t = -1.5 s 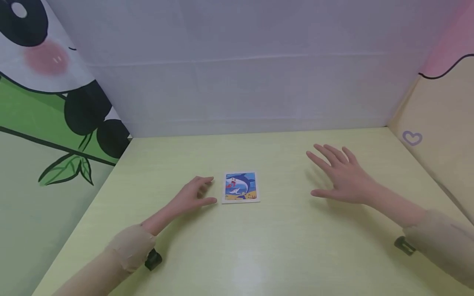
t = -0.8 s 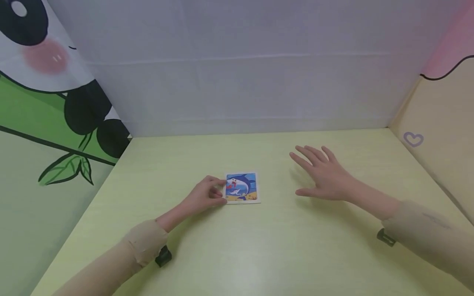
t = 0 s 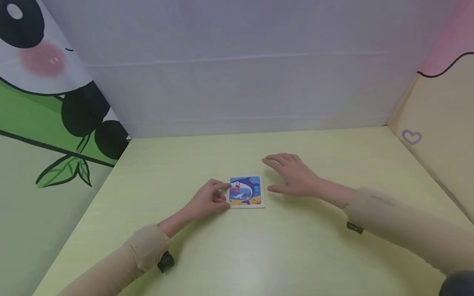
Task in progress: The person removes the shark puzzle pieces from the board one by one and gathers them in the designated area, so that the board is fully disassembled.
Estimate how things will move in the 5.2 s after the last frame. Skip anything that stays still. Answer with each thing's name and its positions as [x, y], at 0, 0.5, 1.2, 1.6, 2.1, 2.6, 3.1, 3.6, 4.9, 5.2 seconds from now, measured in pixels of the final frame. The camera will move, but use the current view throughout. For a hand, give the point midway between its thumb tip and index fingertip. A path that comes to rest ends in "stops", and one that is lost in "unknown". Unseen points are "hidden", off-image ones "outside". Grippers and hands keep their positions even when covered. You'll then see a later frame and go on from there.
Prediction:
right hand: [258, 174] [248, 179] stops

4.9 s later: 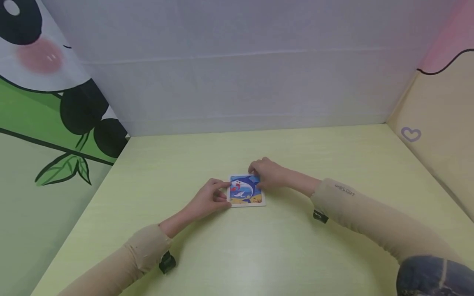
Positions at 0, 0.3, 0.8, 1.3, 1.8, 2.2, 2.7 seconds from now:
light blue corner puzzle piece: [255, 179] [254, 179] [255, 179] [255, 178] [273, 176] [295, 173] [319, 166]
right hand: [246, 179] [246, 180] [246, 180] [247, 179] [265, 175] [287, 172] [310, 167]

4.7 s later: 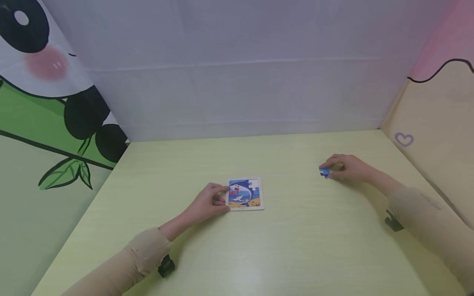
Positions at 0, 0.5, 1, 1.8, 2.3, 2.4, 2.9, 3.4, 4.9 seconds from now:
dark blue edge puzzle piece: [244, 183] [244, 183] [244, 183] [244, 183] [244, 183] [244, 183] [246, 184] [245, 183] [279, 174]
right hand: [317, 172] [318, 172] [291, 164] [247, 183] [242, 185] [242, 185] [240, 184] [240, 183] [275, 174]

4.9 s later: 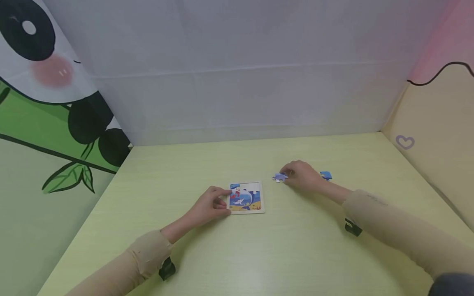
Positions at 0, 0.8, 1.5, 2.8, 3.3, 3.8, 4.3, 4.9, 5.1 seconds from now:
dark blue edge puzzle piece: [280, 177] [300, 175] [306, 176] stops
right hand: [276, 177] [296, 176] [303, 176] [302, 177] [280, 172] [251, 176] [235, 188] [234, 194] [233, 193]

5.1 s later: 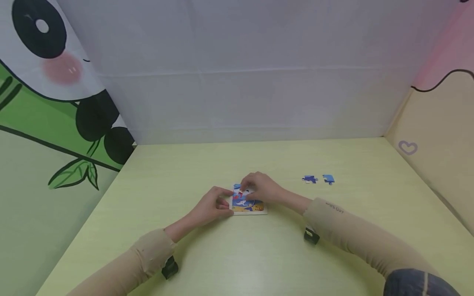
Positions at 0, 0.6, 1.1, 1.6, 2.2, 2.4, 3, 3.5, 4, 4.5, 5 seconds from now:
blue and white corner puzzle piece: [238, 188] [240, 188] [240, 188] [243, 186] [259, 178] [266, 177] [283, 179] [289, 179] stops
right hand: [236, 193] [234, 188] [232, 189] [236, 186] [253, 178] [259, 176] [278, 178] [284, 180] stops

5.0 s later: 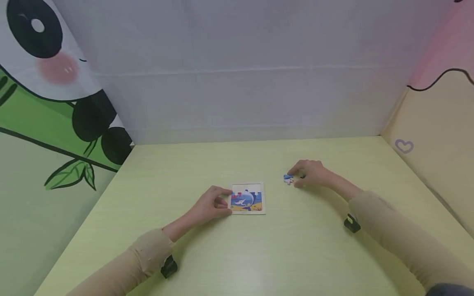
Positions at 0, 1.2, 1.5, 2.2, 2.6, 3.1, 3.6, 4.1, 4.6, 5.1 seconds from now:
blue puzzle piece with white stripe: [256, 197] [256, 197] [257, 197] [256, 197] [256, 196] [258, 195] [271, 195] [293, 199] [318, 198] [330, 195]
right hand: [285, 179] [250, 190] [247, 198] [247, 198] [247, 197] [250, 195] [264, 194] [287, 199] [311, 198] [322, 195]

